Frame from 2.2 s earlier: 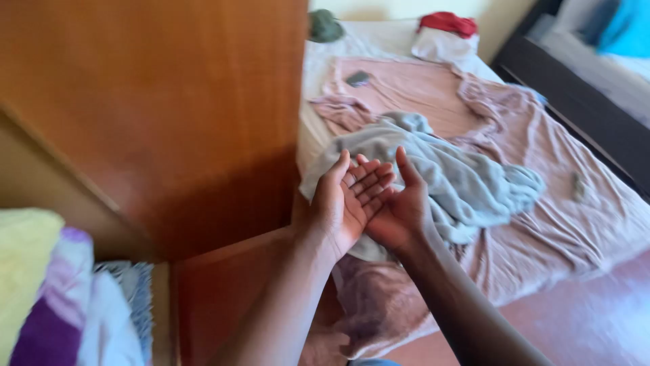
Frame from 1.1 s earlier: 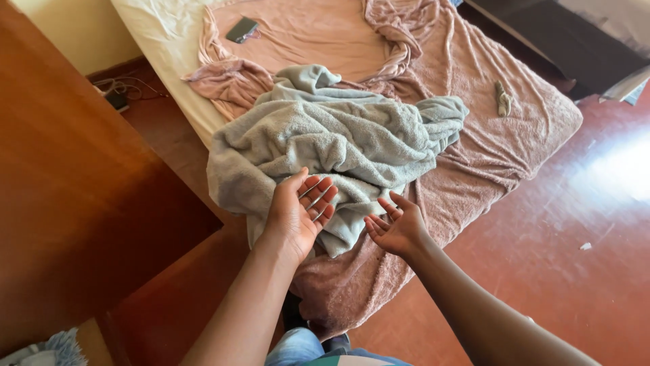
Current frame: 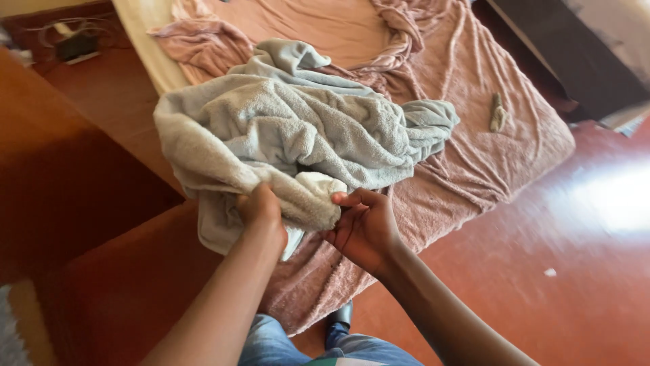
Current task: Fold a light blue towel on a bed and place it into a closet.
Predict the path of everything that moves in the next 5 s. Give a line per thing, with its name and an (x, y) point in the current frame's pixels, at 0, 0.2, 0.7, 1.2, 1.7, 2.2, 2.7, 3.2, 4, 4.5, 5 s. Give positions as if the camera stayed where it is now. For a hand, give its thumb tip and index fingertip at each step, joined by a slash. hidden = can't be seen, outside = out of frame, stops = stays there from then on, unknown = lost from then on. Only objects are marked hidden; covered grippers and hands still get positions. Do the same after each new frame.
light blue fleece towel: (295, 137) (310, 143) (365, 174) outside outside outside outside outside (590, 365) (551, 346) outside
left hand: (269, 187)/(256, 180) (258, 198)/(241, 174) (407, 230)/(384, 207) outside outside/(460, 352) outside outside outside outside outside outside
right hand: (345, 198)/(326, 196) (367, 198)/(352, 197) (404, 197)/(386, 189) outside/(552, 350) outside outside outside outside outside outside/(629, 295) outside

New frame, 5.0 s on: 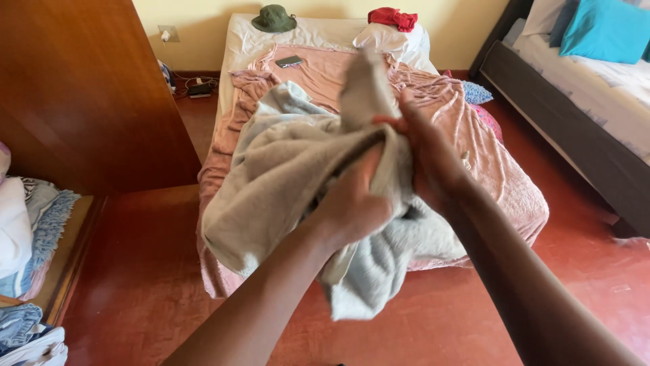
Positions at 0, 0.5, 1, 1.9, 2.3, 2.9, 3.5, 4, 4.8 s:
light blue fleece towel: (317, 183) (311, 201) (307, 193) (308, 200) (310, 203) (307, 190) (306, 190) (308, 193) (316, 187)
left hand: (376, 193)/(379, 125) (316, 207)/(327, 219) (321, 200)/(308, 214) (351, 246)/(346, 258) (283, 227)/(283, 229) (359, 260)/(364, 261) (344, 277)/(346, 288) (345, 217)/(344, 224) (352, 208)/(354, 217)
right hand: (404, 104)/(367, 123) (350, 222)/(336, 203) (357, 268)/(334, 248) (348, 228)/(340, 232) (365, 223)/(352, 231) (342, 204)/(327, 202) (355, 206)/(348, 226) (356, 211)/(345, 221) (373, 209)/(356, 218)

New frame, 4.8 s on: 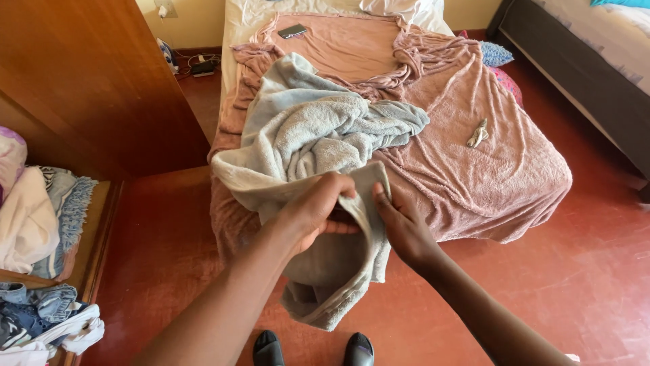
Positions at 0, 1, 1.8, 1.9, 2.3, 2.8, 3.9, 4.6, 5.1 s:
light blue fleece towel: (315, 168) (322, 149) (313, 153) (312, 152) (325, 153) (323, 151) (331, 155) (325, 167) (325, 167)
left hand: (353, 187)/(357, 196) (340, 156)/(353, 161) (332, 135)/(355, 135) (334, 136)/(358, 137) (326, 138)/(348, 137) (322, 149)/(339, 147) (372, 231)/(356, 173) (338, 212)/(334, 208) (326, 212)/(329, 203)
right hand: (376, 188)/(359, 197) (395, 242)/(379, 257) (374, 273)/(361, 269) (364, 262)/(351, 265) (394, 243)/(372, 245) (394, 234)/(382, 242) (382, 189)/(387, 192) (384, 248)/(385, 263) (422, 228)/(412, 223)

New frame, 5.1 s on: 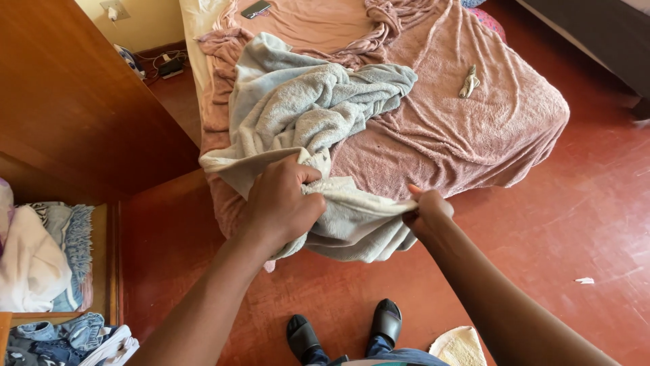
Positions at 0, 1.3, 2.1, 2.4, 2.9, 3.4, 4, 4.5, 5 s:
light blue fleece towel: (307, 150) (319, 147) (310, 164) (305, 169) (292, 175) (297, 176) (305, 173) (315, 167) (314, 154)
left hand: (313, 200)/(315, 189) (353, 175)/(336, 187) (353, 196)/(327, 199) (340, 217)/(327, 217) (265, 202)/(260, 193) (270, 207)/(269, 200) (242, 189)/(242, 196) (311, 180)/(315, 172) (382, 192)/(381, 153)
right hand: (419, 193)/(408, 190) (428, 139)/(413, 138) (377, 208)/(380, 194) (391, 182)/(382, 206) (397, 212)/(403, 216) (381, 182)/(376, 209) (451, 183)/(449, 183) (411, 199)/(409, 212) (409, 191)/(388, 178)

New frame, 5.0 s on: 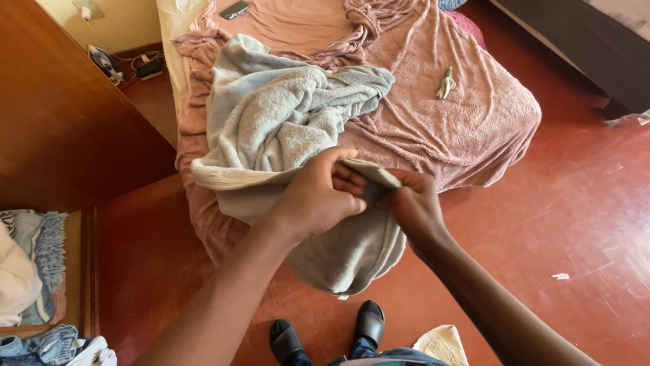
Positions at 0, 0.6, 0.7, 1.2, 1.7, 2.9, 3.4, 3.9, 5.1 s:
light blue fleece towel: (295, 161) (315, 162) (315, 157) (301, 135) (290, 129) (381, 139) (371, 144) (379, 174) (313, 260)
left hand: (361, 198)/(360, 159) (413, 195)/(411, 170) (425, 182)/(417, 167) (466, 156)/(457, 156) (445, 147)/(426, 150) (433, 154)/(425, 159) (436, 111)/(437, 113) (454, 182)/(455, 182) (365, 290)/(369, 278)
right hand: (389, 196)/(369, 183) (462, 164)/(443, 163) (465, 155)/(450, 159) (390, 204)/(394, 195) (433, 164)/(415, 162) (629, 162)/(611, 156) (557, 205)/(542, 207) (558, 241)/(572, 245) (504, 308)/(497, 304)

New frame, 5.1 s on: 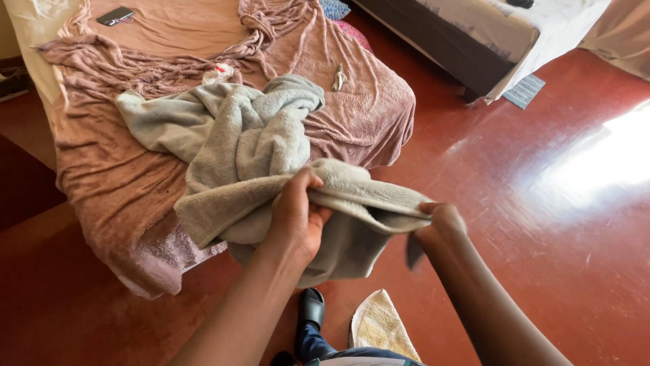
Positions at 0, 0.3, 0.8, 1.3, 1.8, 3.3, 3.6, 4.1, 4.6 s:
light blue fleece towel: (269, 181) (272, 206) (285, 244) (352, 237) (539, 266) (414, 253) (446, 255) (474, 261) (443, 248)
left hand: (316, 177)/(319, 173) (333, 207)/(340, 208) (398, 242)/(405, 246) (432, 245)/(440, 227) (526, 241)/(508, 207) (411, 264)/(400, 232) (430, 263)/(407, 217) (447, 256)/(434, 220) (372, 199)/(358, 169)
right hand: (426, 202)/(421, 203) (431, 210)/(423, 210) (388, 257)/(389, 231) (515, 220)/(500, 205) outside/(648, 161) (519, 139)/(515, 133) (558, 148)/(554, 144) (606, 168)/(603, 165) (558, 171)/(549, 156)

